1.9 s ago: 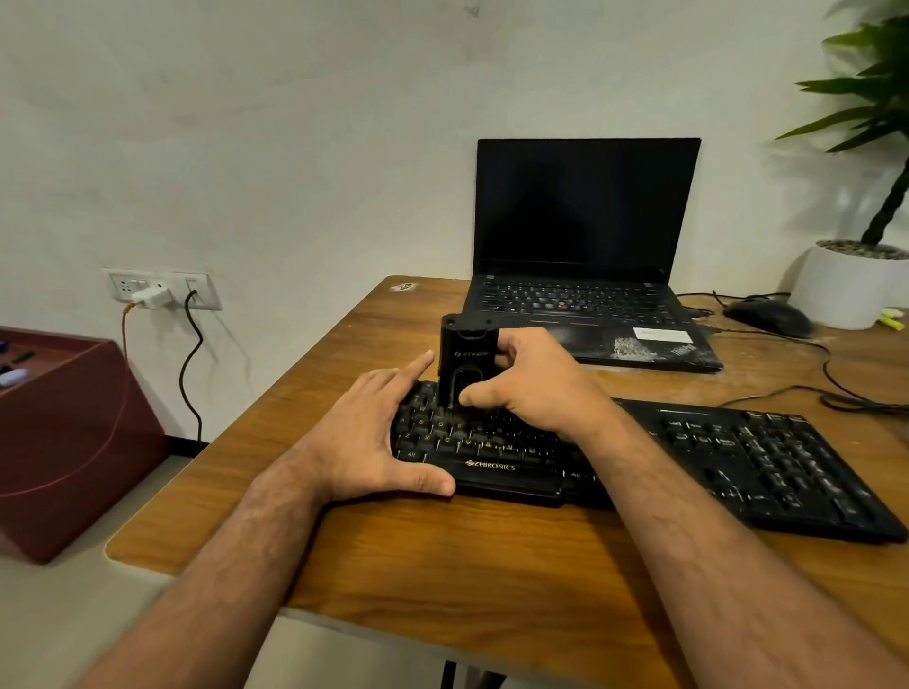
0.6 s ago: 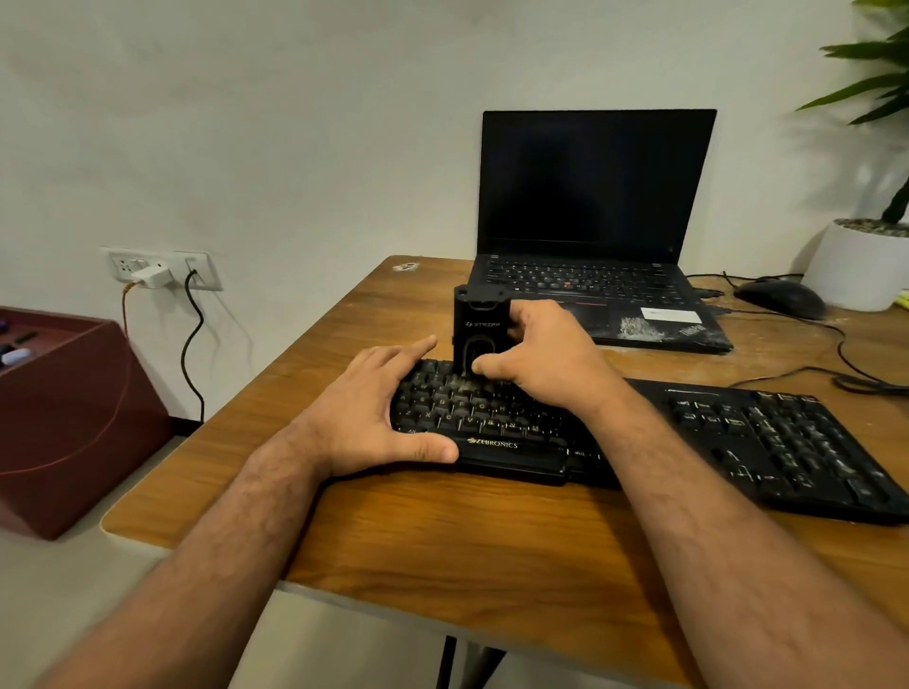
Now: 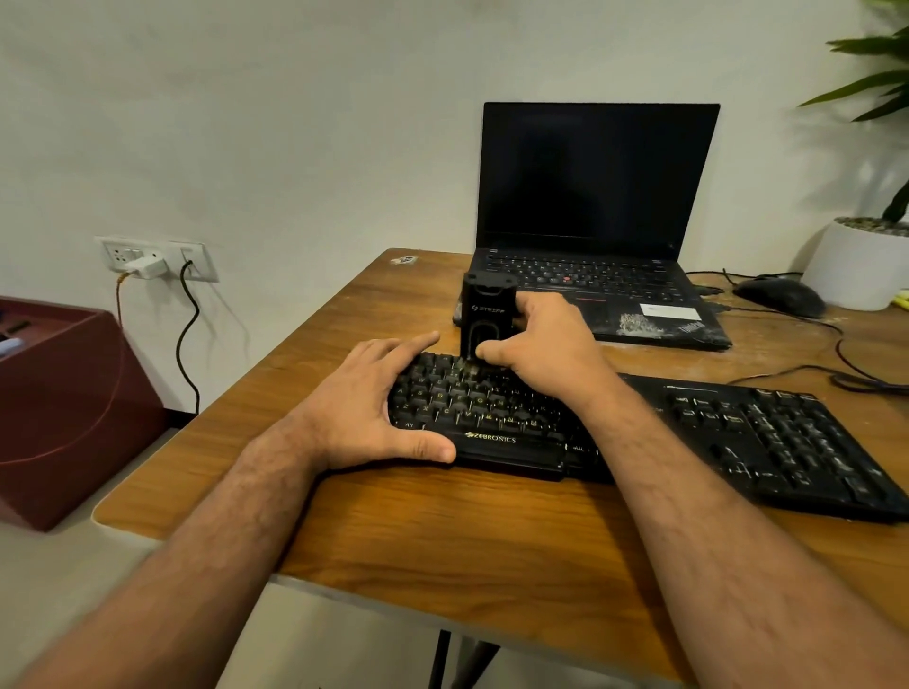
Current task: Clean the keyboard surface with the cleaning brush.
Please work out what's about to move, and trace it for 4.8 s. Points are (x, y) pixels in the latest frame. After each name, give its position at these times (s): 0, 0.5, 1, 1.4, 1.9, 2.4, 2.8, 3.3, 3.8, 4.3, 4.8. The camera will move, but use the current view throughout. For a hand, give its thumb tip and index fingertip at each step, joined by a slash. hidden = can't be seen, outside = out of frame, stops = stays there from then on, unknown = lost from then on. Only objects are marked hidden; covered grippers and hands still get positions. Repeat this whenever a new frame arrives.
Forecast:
black keyboard cleaning brush: (487, 317) (467, 345) (477, 332) (461, 358) (465, 343) (504, 377) (479, 376) (484, 328) (497, 319) (482, 331) (493, 326)
left hand: (450, 451)/(439, 328) (453, 460)/(437, 328) (457, 454)/(438, 324) (456, 458)/(439, 330) (454, 455)/(438, 329) (450, 458)/(431, 324) (455, 454)/(442, 333) (453, 453)/(435, 328) (463, 457)/(449, 325) (472, 455)/(451, 330) (469, 462)/(452, 329)
right hand: (479, 350)/(478, 313) (463, 379)/(454, 334) (473, 369)/(463, 323) (462, 395)/(446, 352) (463, 379)/(449, 331) (524, 425)/(495, 393) (497, 424)/(468, 387) (476, 372)/(469, 323) (489, 355)/(486, 315) (474, 355)/(472, 314) (480, 357)/(482, 315)

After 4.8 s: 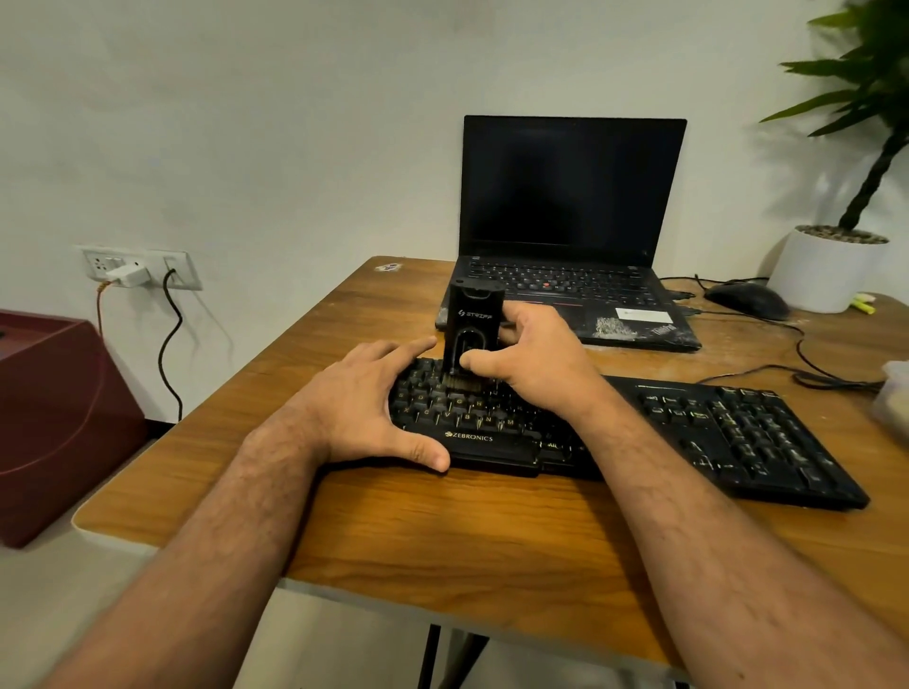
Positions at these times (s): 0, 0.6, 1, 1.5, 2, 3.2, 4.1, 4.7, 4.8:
black keyboard cleaning brush: (473, 330) (482, 339) (461, 342) (492, 323) (486, 323) (521, 316) (477, 341) (470, 339) (455, 360)
left hand: (449, 460)/(434, 333) (449, 454)/(432, 333) (448, 420)/(432, 332) (465, 463)/(449, 328) (468, 449)/(446, 327) (466, 450)/(442, 330) (471, 448)/(443, 336) (471, 447)/(444, 344) (471, 448)/(454, 358)
right hand: (460, 359)/(462, 319) (471, 370)/(470, 322) (458, 374)/(453, 331) (482, 355)/(485, 316) (477, 354)/(480, 318) (512, 341)/(515, 312) (470, 371)/(464, 323) (466, 373)/(459, 330) (456, 392)/(443, 344)

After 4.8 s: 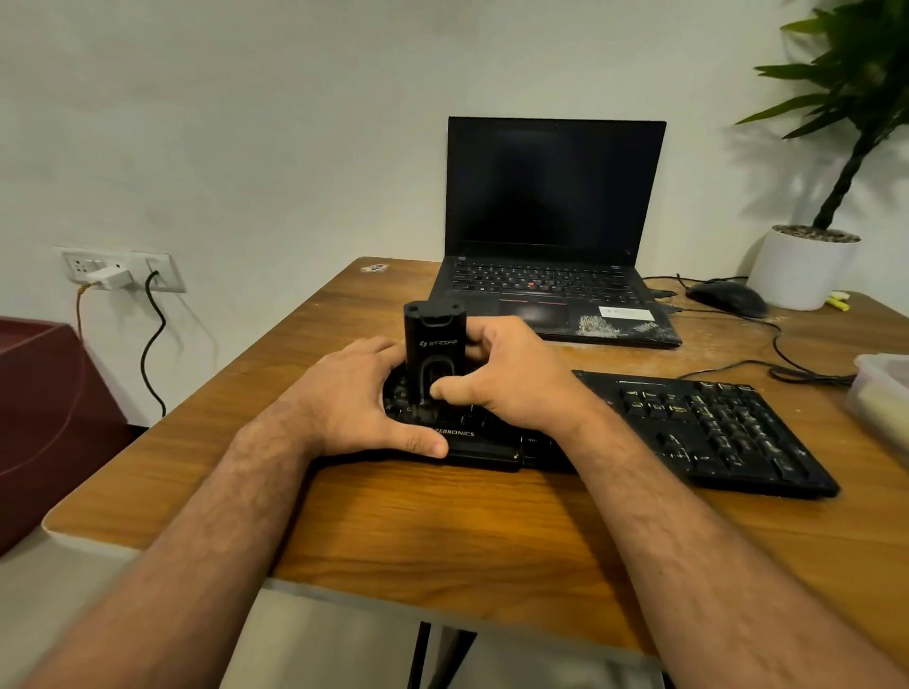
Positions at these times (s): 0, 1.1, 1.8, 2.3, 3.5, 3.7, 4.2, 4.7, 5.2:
black keyboard cleaning brush: (436, 357) (456, 335) (465, 318) (480, 322) (455, 354) (499, 360) (509, 373) (512, 363) (501, 321)
left hand: (451, 443)/(436, 355) (438, 441)/(414, 329) (453, 435)/(428, 330) (451, 436)/(425, 324) (448, 445)/(431, 333) (445, 444)/(422, 324) (447, 444)/(422, 325) (449, 443)/(423, 326) (479, 448)/(472, 314)
right hand: (436, 389)/(424, 341) (449, 373)/(443, 322) (460, 346)/(459, 305) (473, 349)/(474, 310) (451, 392)/(435, 344) (504, 403)/(481, 364) (524, 415)/(494, 376) (523, 404)/(496, 361) (494, 353)/(493, 314)

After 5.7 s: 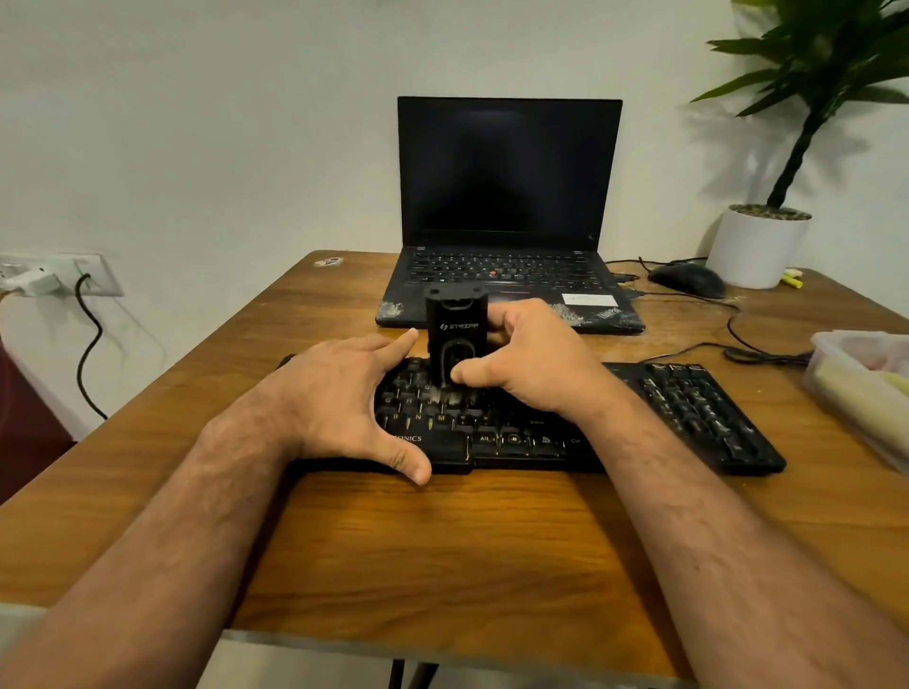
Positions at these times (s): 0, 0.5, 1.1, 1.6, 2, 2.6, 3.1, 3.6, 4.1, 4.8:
black keyboard cleaning brush: (456, 335) (483, 318) (484, 322) (453, 347) (465, 327) (490, 319) (474, 309) (502, 308) (510, 309) (478, 358)
right hand: (456, 378)/(441, 329) (470, 355)/(467, 309) (476, 355)/(472, 314) (451, 379)/(437, 332) (457, 361)/(453, 324) (477, 354)/(477, 311) (465, 341)/(464, 297) (491, 335)/(493, 296) (498, 341)/(503, 302) (475, 395)/(463, 342)

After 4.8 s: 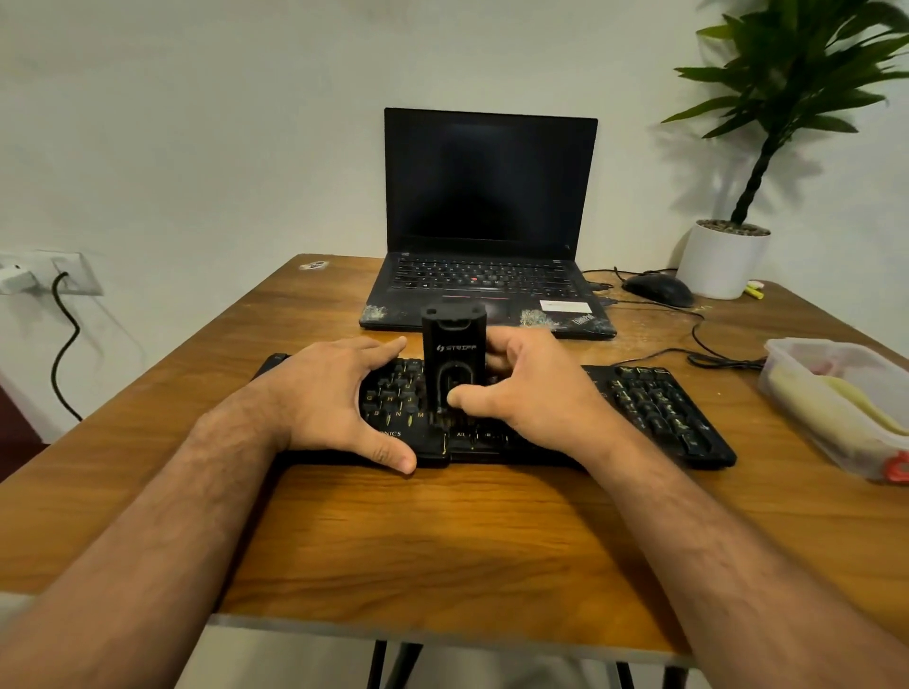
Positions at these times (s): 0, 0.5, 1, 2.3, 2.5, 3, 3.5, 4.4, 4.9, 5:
black keyboard cleaning brush: (454, 358) (473, 340) (455, 371) (490, 341) (475, 356) (494, 347) (485, 361) (502, 345) (513, 375) (518, 357)
left hand: (415, 467)/(410, 335) (415, 467)/(406, 333) (418, 464)/(409, 335) (415, 464)/(404, 335) (412, 464)/(403, 334) (414, 464)/(403, 335) (410, 461)/(401, 334) (445, 471)/(446, 350) (446, 456)/(435, 332) (462, 462)/(451, 331)
right hand: (451, 393)/(441, 343) (461, 371)/(459, 315) (452, 408)/(437, 354) (472, 368)/(478, 327) (467, 394)/(464, 343) (481, 385)/(478, 332) (480, 396)/(468, 342) (493, 381)/(488, 329) (525, 423)/(497, 371) (519, 400)/(503, 349)

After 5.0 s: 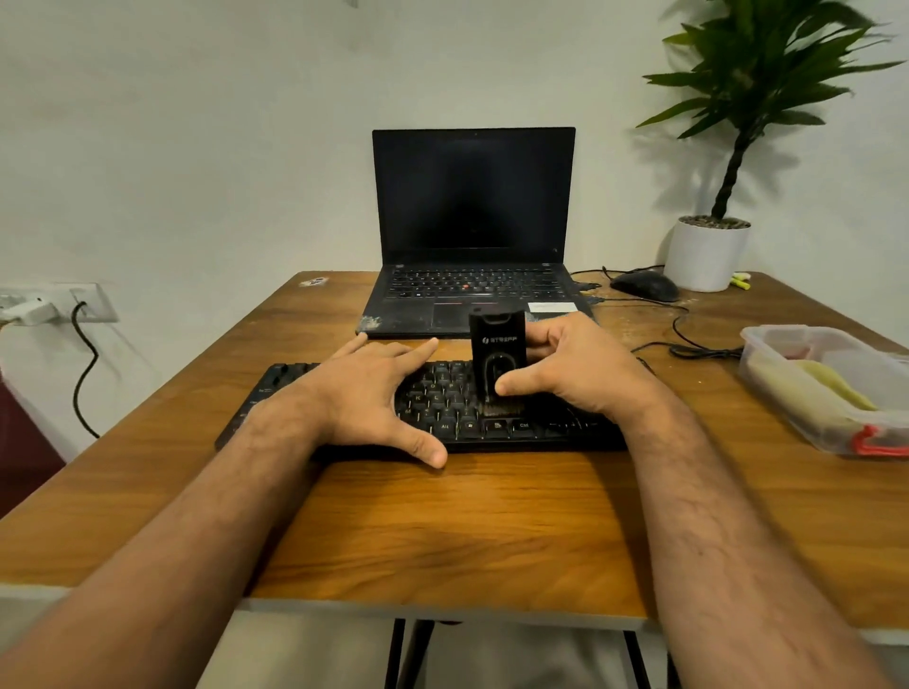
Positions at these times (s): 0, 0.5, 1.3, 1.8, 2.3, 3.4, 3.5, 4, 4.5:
black keyboard cleaning brush: (498, 355) (487, 355) (464, 320) (496, 311) (477, 327) (485, 313) (489, 335) (515, 329) (534, 328)
left hand: (447, 454)/(439, 336) (473, 462)/(479, 351) (465, 446)/(449, 330) (463, 447)/(441, 324) (464, 444)/(441, 325) (459, 450)/(433, 317) (466, 455)/(443, 321) (479, 457)/(454, 327) (477, 456)/(456, 327)
right hand: (501, 395)/(484, 349) (490, 392)/(476, 347) (459, 347)/(460, 310) (487, 333)/(497, 299) (472, 355)/(471, 314) (472, 340)/(479, 304) (485, 368)/(478, 327) (503, 357)/(506, 312) (520, 354)/(526, 309)

